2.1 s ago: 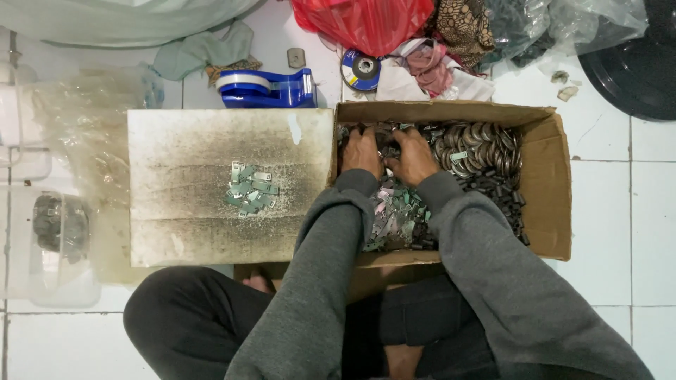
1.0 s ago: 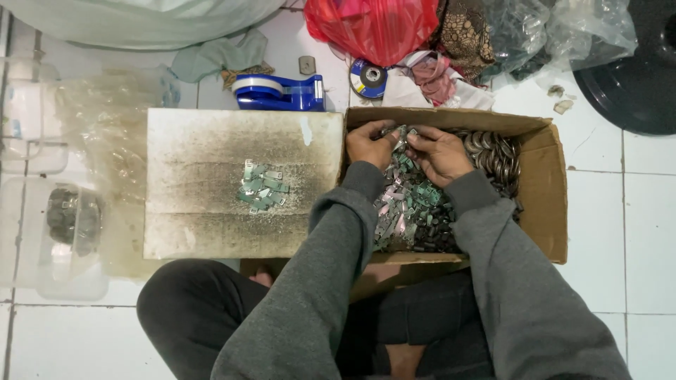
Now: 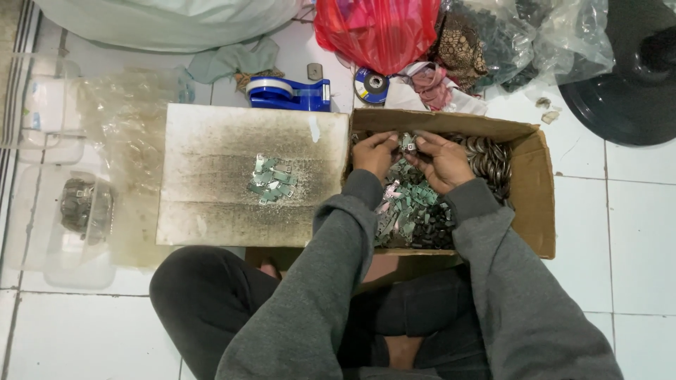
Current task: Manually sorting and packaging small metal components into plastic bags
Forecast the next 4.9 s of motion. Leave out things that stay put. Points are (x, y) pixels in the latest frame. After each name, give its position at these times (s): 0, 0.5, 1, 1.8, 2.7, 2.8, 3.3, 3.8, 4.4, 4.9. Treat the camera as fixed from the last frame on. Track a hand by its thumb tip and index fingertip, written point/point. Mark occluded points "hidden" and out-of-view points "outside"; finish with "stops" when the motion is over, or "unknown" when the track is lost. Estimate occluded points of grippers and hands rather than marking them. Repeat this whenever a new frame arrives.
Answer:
handful of small metal plates: (407, 142) (383, 135) (306, 156) (283, 165) (288, 165) (291, 163) hidden hidden hidden hidden
left hand: (395, 137)/(396, 134) (371, 132)/(370, 127) (297, 151)/(295, 141) (272, 163)/(282, 137) (283, 188)/(276, 139) (287, 179)/(283, 142) (305, 163)/(299, 137) (400, 179)/(398, 157) (394, 174)/(393, 142) (404, 152)/(401, 150)
right hand: (418, 140)/(416, 132) (398, 130)/(396, 121) (311, 152)/(310, 141) (288, 174)/(287, 157) (298, 186)/(293, 145) (298, 174)/(292, 150) (316, 147)/(312, 130) (414, 166)/(418, 139) (410, 179)/(403, 154) (417, 158)/(415, 150)

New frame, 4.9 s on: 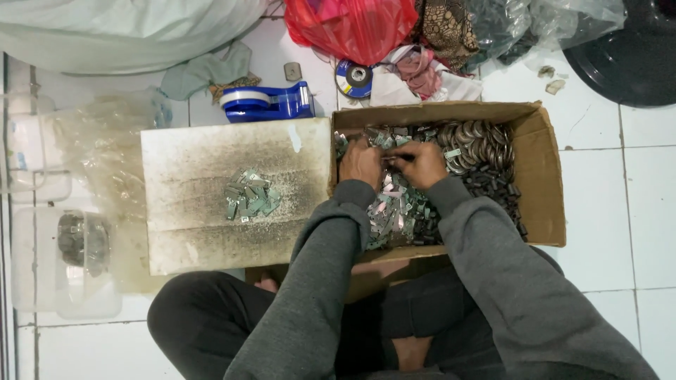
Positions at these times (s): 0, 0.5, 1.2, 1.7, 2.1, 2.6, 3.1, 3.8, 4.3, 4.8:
handful of small metal plates: (389, 157) (396, 148) (377, 143) (283, 167) (255, 187) (254, 196) hidden hidden hidden hidden
left hand: (377, 158)/(375, 154) (392, 142)/(386, 137) (366, 143)/(366, 140) (276, 173)/(278, 166) (239, 182)/(241, 170) (254, 240)/(215, 170) (260, 214)/(243, 167) (360, 189)/(360, 165) (379, 180)/(373, 147) (378, 179)/(377, 148)
right hand: (392, 161)/(389, 153) (402, 148)/(403, 139) (389, 134)/(392, 123) (291, 170)/(295, 153) (264, 187)/(258, 173) (283, 213)/(258, 162) (267, 201)/(249, 170) (394, 155)/(393, 134) (398, 176)/(393, 148) (393, 181)/(385, 149)

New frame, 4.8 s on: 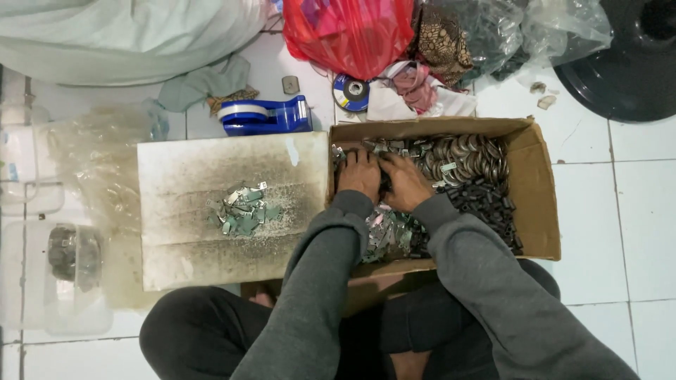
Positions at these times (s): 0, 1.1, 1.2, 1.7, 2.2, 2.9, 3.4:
handful of small metal plates: hidden (393, 155) (393, 155) (393, 158) (390, 158) (289, 190) (264, 193)
left hand: (370, 188)/(369, 158) (382, 148)/(383, 145) (383, 150)/(385, 147) (379, 154)/(377, 147) (372, 158)/(376, 148) (277, 188)/(279, 175) (241, 197)/(243, 174)
right hand: (385, 190)/(377, 158) (411, 152)/(408, 149) (412, 153)/(407, 152) (414, 150)/(407, 145) (402, 156)/(405, 146) (292, 192)/(289, 179) (289, 202)/(272, 178)

